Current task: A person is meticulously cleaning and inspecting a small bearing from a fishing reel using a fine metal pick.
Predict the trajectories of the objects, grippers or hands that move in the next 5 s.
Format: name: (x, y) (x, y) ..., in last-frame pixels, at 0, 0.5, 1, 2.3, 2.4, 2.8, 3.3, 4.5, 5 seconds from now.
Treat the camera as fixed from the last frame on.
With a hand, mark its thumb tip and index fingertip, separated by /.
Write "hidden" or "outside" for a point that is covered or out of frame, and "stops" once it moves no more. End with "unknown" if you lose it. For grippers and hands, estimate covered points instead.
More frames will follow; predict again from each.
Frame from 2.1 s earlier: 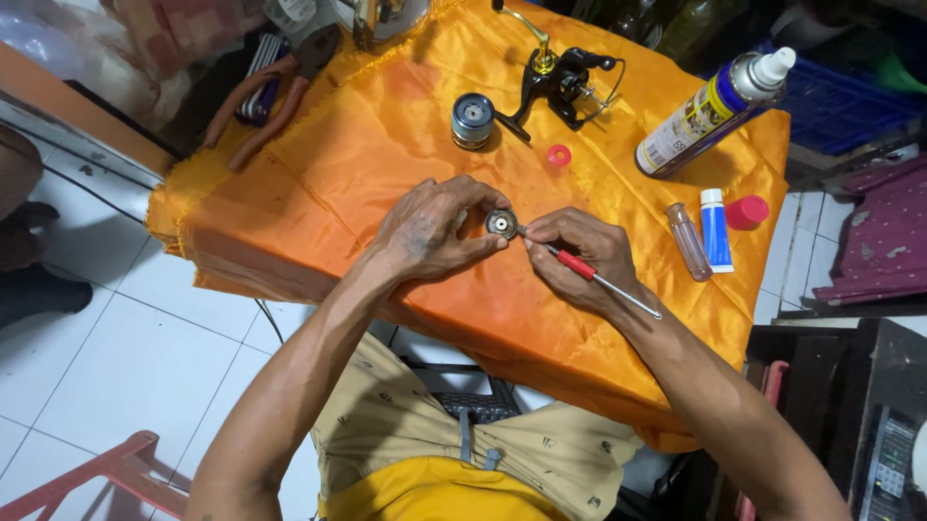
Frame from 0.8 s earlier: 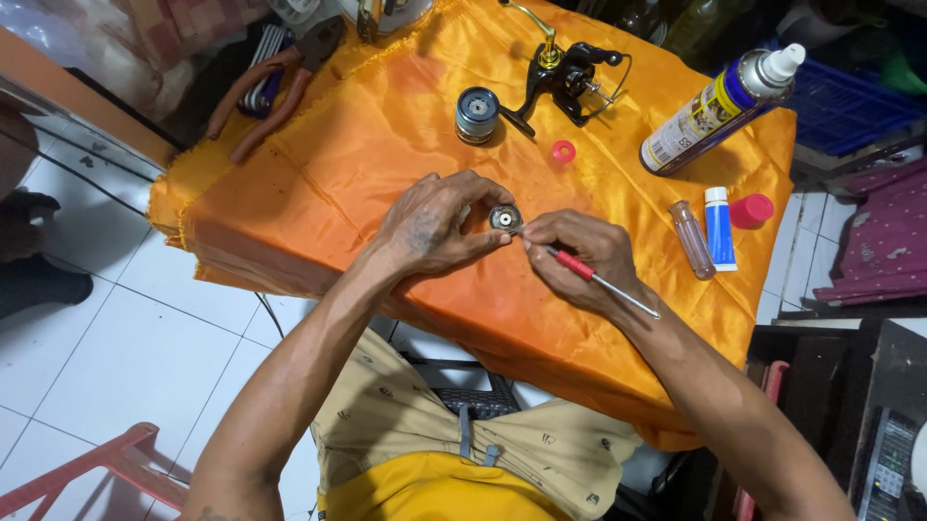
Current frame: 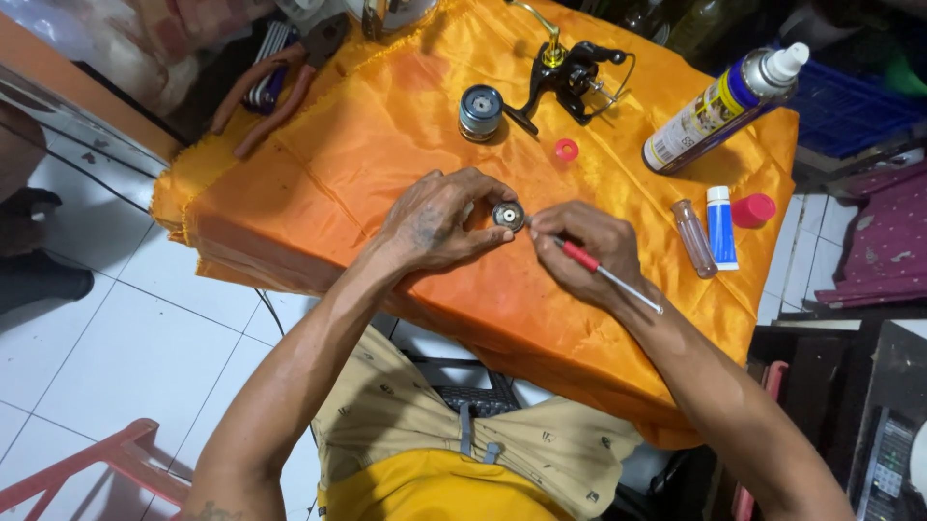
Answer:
right hand: (536, 234)/(540, 235) (533, 234)/(541, 232) (526, 242)/(535, 239) (526, 241)/(537, 239) (529, 238)/(540, 234) (527, 242)/(536, 238) (534, 237)/(543, 237) (520, 244)/(532, 243) (522, 246)/(534, 245)

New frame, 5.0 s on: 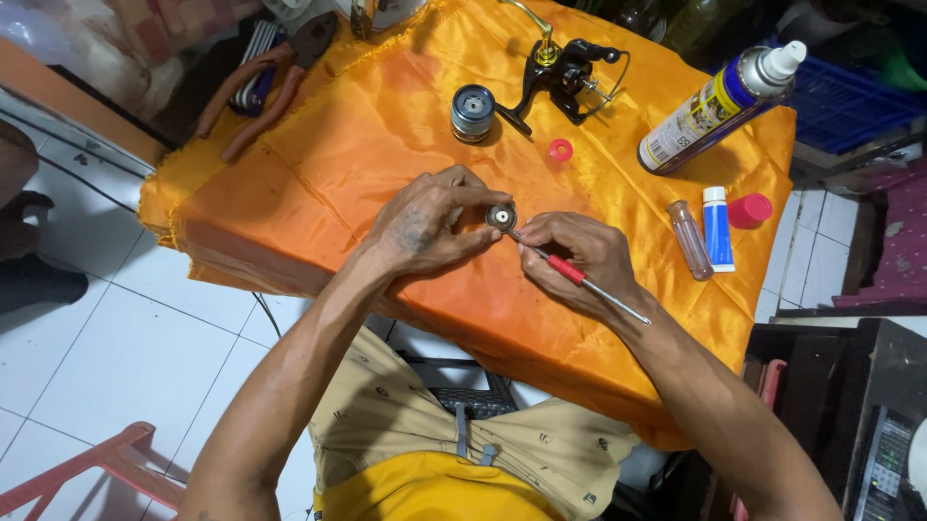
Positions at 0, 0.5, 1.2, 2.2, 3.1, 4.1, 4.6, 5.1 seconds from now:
metal pick with red grip: (574, 274) (575, 266) (568, 270) (579, 263) (579, 261) (593, 254) stops
right hand: (516, 249)/(528, 248) (521, 248)/(532, 243) (515, 246)/(523, 244) (527, 238)/(535, 232) (522, 237)/(533, 232) (533, 236)/(543, 229) (536, 236)/(546, 228) (530, 237)/(539, 232)

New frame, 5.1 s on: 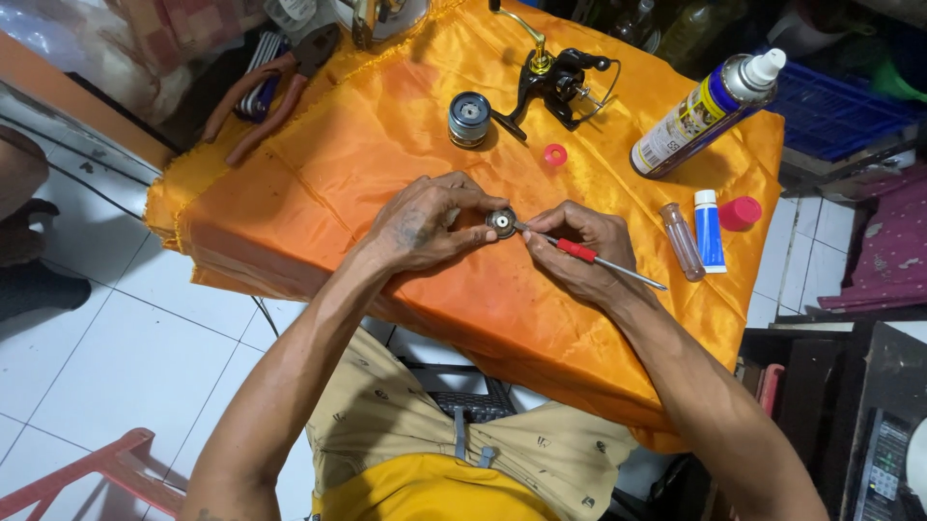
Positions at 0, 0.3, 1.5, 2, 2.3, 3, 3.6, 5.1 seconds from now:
metal pick with red grip: (585, 255) (581, 258) (570, 269) (574, 264) (575, 261) (576, 264) (577, 259) (566, 275)
right hand: (526, 239)/(535, 233) (520, 243)/(531, 237) (511, 249)/(523, 247) (513, 247)/(525, 243) (512, 243)/(526, 239) (520, 242)/(530, 238) (520, 237)/(532, 233) (509, 248)/(523, 248)

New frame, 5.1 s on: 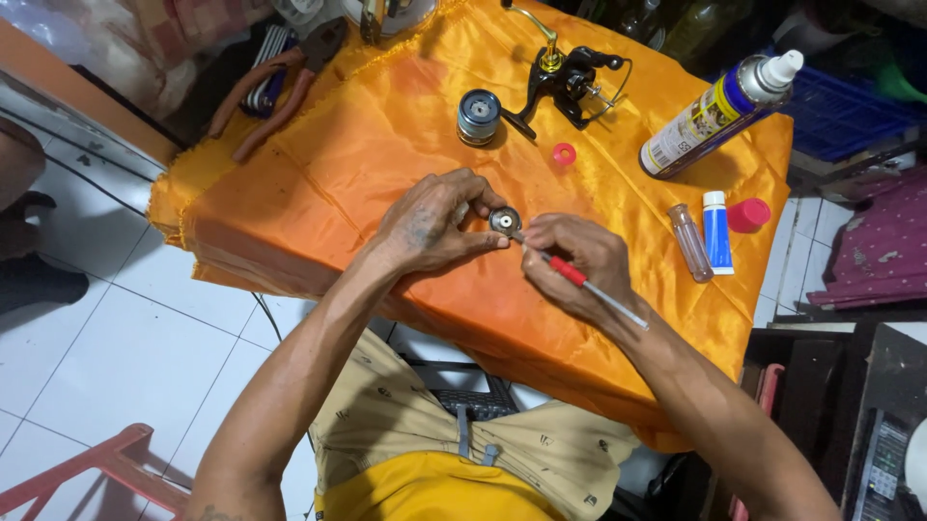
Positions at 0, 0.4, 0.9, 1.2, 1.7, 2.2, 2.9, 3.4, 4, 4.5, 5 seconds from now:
metal pick with red grip: (575, 276) (573, 273) (579, 268) (586, 264) (585, 259) (586, 267) (577, 269) (580, 259) (573, 273) stops
right hand: (518, 249)/(531, 249) (521, 247)/(532, 247) (523, 242)/(535, 240) (527, 238)/(540, 232) (527, 235)/(540, 231) (526, 244)/(539, 239) (524, 241)/(537, 242) (526, 237)/(536, 234) (516, 245)/(528, 243) stops

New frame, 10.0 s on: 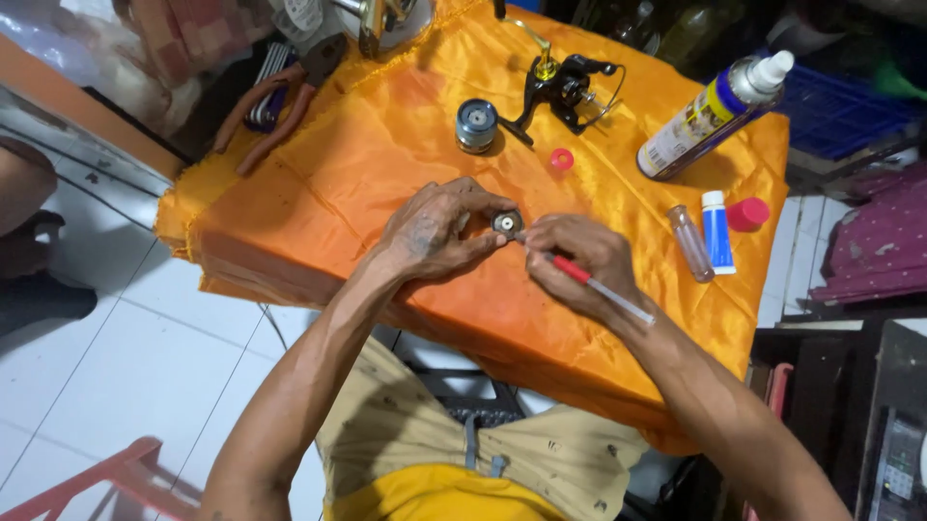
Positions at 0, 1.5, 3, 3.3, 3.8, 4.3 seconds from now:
metal pick with red grip: (579, 275) (583, 270) (583, 262) (579, 265) (582, 265) (634, 240)
right hand: (522, 251)/(531, 249) (527, 244)/(536, 245) (522, 244)/(534, 239) (523, 244)/(531, 238) (524, 245)/(532, 240) (569, 217)/(578, 209)

